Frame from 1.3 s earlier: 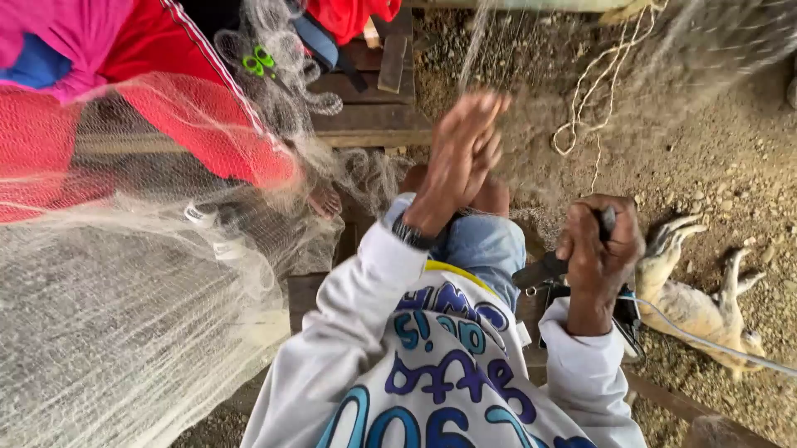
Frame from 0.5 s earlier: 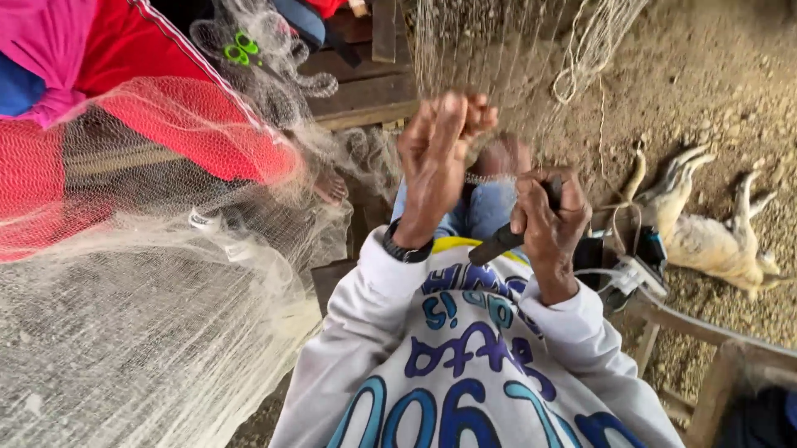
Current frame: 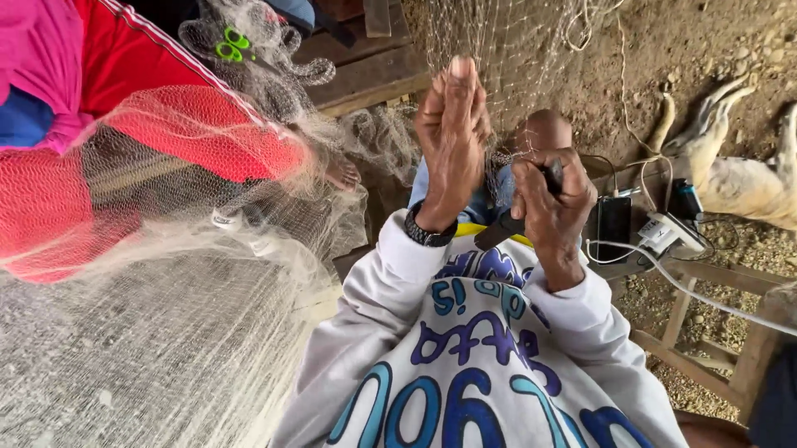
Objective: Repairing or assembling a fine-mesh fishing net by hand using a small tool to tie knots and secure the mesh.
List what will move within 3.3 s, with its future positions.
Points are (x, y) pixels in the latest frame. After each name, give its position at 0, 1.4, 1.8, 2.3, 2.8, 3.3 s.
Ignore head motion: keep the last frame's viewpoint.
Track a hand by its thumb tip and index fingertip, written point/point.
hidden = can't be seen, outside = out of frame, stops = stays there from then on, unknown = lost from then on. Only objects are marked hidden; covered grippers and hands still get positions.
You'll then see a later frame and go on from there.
black-handled knife: (518, 212) (541, 191) (608, 251) (593, 249) (604, 191) (605, 196)
knotted white fishing net: (498, 62) (531, 51) (524, 29) (528, 31) (535, 40) (535, 45)
left hand: (462, 82)/(470, 95) (556, 126)/(548, 107) (530, 123)/(531, 112) (525, 133)/(523, 101) (539, 127)/(536, 126) (544, 127)/(540, 129)
right hand: (522, 164)/(528, 170) (534, 149)/(534, 141) (629, 185)/(597, 198) (581, 197)/(559, 188) (576, 131)/(552, 109) (580, 127)/(556, 106)

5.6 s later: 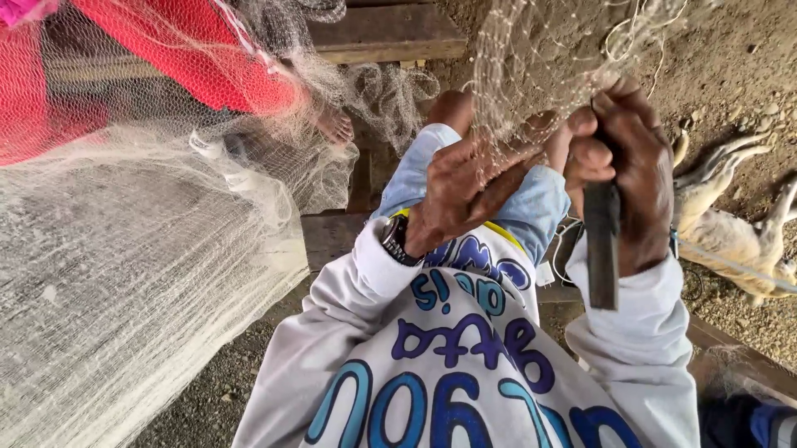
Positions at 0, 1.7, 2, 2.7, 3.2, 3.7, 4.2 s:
black-handled knife: (601, 209) (572, 249) (591, 251) (574, 249) (593, 256) (574, 260) (607, 248)
knotted white fishing net: (538, 68) (527, 63) (524, 62) (533, 65) (536, 67) (537, 70) (520, 61)
left hand: (519, 164)/(530, 148) (524, 157)/(530, 141) (524, 161)/(527, 150) (521, 162)/(523, 151) (528, 167)/(527, 156) (517, 179)/(515, 154) (525, 162)/(516, 150)
right hand: (595, 114)/(590, 104) (562, 149)/(551, 135) (574, 159)/(558, 137) (551, 163)/(537, 145) (579, 159)/(567, 140) (553, 170)/(536, 153) (600, 160)/(583, 126)

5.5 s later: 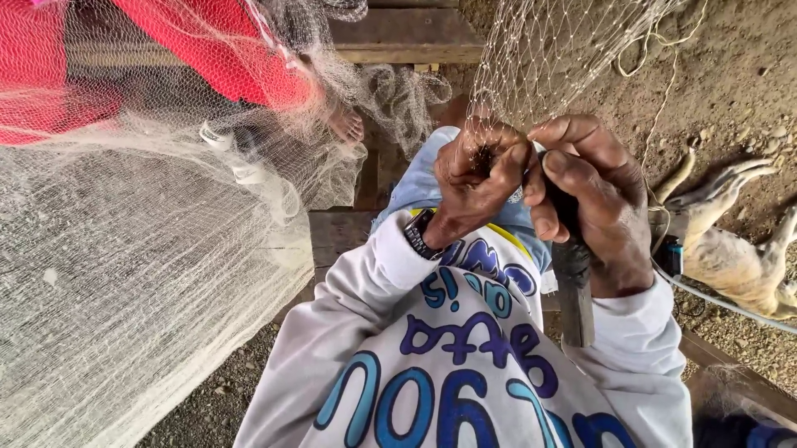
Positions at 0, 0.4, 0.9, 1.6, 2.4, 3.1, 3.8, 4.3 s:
black-handled knife: (569, 246) (568, 247) (572, 248) (573, 211) (609, 223) (550, 202) (526, 333) (579, 270)
knotted white fishing net: (548, 60) (547, 61) (551, 62) (592, 60) (670, 94) (583, 62) (563, 72) (574, 85)
left hand: (515, 145)/(520, 157) (514, 149)/(519, 152) (518, 156)/(515, 142) (544, 167)/(549, 146) (696, 27)/(644, 51) (473, 168)/(516, 106) (445, 137)/(522, 126) (531, 182)/(532, 166)
right hand: (553, 160)/(536, 139) (550, 159)/(538, 141) (555, 158)/(540, 142) (587, 146)/(571, 130) (642, 160)/(640, 163) (569, 155)/(564, 141) (543, 274)/(519, 270) (579, 191)/(564, 163)

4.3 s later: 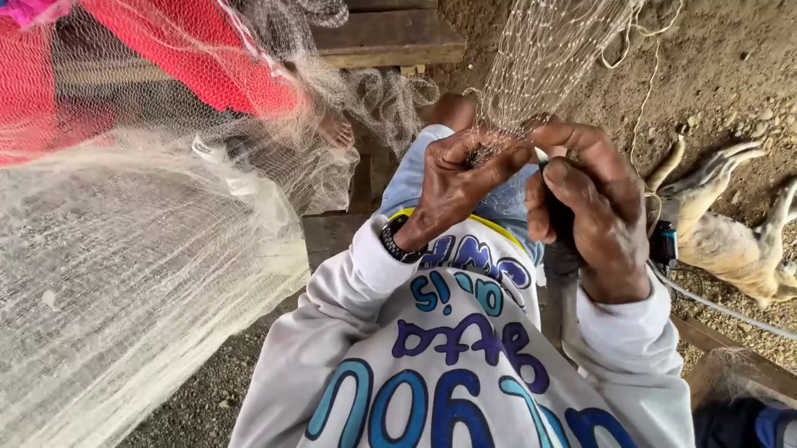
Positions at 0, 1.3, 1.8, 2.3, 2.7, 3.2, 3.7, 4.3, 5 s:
black-handled knife: (560, 246) (570, 232) (568, 237) (564, 235) (589, 219) (562, 239) (563, 236) (564, 236) (560, 243)
left hand: (513, 166)/(512, 150) (480, 152)/(526, 154) (468, 148)/(525, 142) (472, 147)/(526, 142) (484, 166)/(518, 150) (498, 151)/(493, 164) (521, 161)/(521, 151) (520, 163)/(523, 148) (519, 159)/(508, 173)
right hand: (555, 167)/(540, 142) (559, 148)/(548, 143) (548, 161)/(531, 141) (546, 155)/(527, 138) (578, 132)/(563, 119) (542, 162)/(524, 142) (543, 159)/(527, 141) (544, 157)/(529, 140) (540, 162)/(523, 144)

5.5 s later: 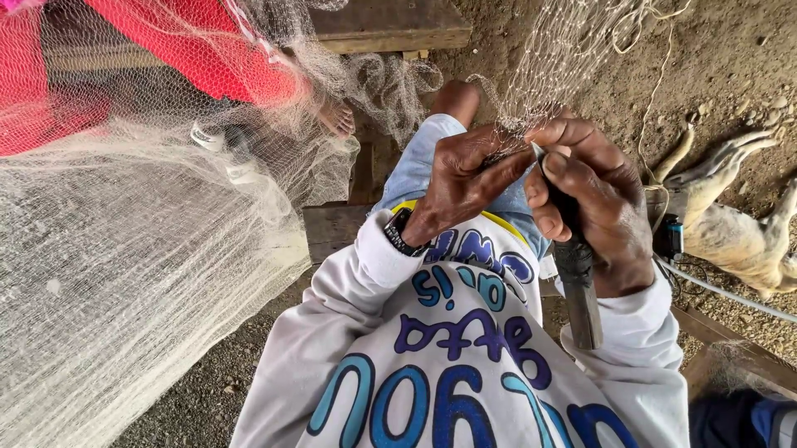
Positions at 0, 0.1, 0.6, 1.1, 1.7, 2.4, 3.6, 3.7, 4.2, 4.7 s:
black-handled knife: (570, 245) (571, 245) (572, 244) (603, 241) (582, 210) (594, 230) (545, 193) (542, 193) (524, 195) (554, 207)
knotted white fishing net: (555, 60) (556, 60) (557, 60) (555, 60) (563, 49) (698, 58) (569, 43) (572, 45) (522, 46) (515, 43)
left hand: (527, 161)/(529, 157) (527, 163)/(529, 155) (527, 161)/(530, 152) (511, 165)/(520, 152) (517, 136)/(533, 135) outside (517, 31)/(545, 21) (517, 37)/(541, 39) (537, 126)/(512, 101) (443, 141)/(513, 107)
right hand: (551, 161)/(534, 141) (550, 159)/(532, 139) (555, 158)/(536, 141) (618, 155)/(607, 122) (598, 146)/(602, 133) (622, 170)/(623, 173) (565, 151)/(566, 153) (566, 145)/(563, 152) (537, 140)/(545, 140) (592, 145)/(582, 135)

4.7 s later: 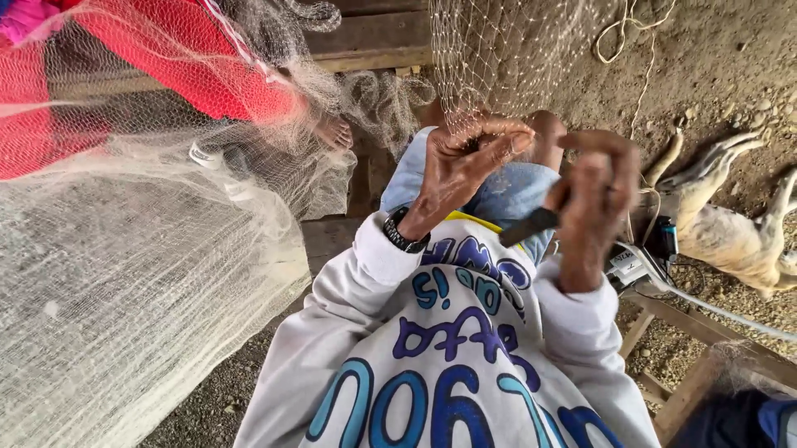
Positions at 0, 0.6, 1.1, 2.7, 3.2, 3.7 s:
black-handled knife: (548, 214) (526, 315) (551, 247) (557, 232) (559, 236) (576, 240)
knotted white fishing net: (504, 60) (497, 83) (503, 87) (499, 87) stops
left hand: (439, 153)/(505, 119) (445, 221)/(473, 125) (479, 216)/(489, 147) (504, 166)/(482, 174) (451, 168)/(528, 146) (510, 163)/(515, 165)
right hand: (581, 154)/(572, 144) (543, 252)/(524, 241) (542, 183)/(525, 144) (542, 160)/(529, 140) (544, 168)/(528, 148) (549, 168)/(531, 147)

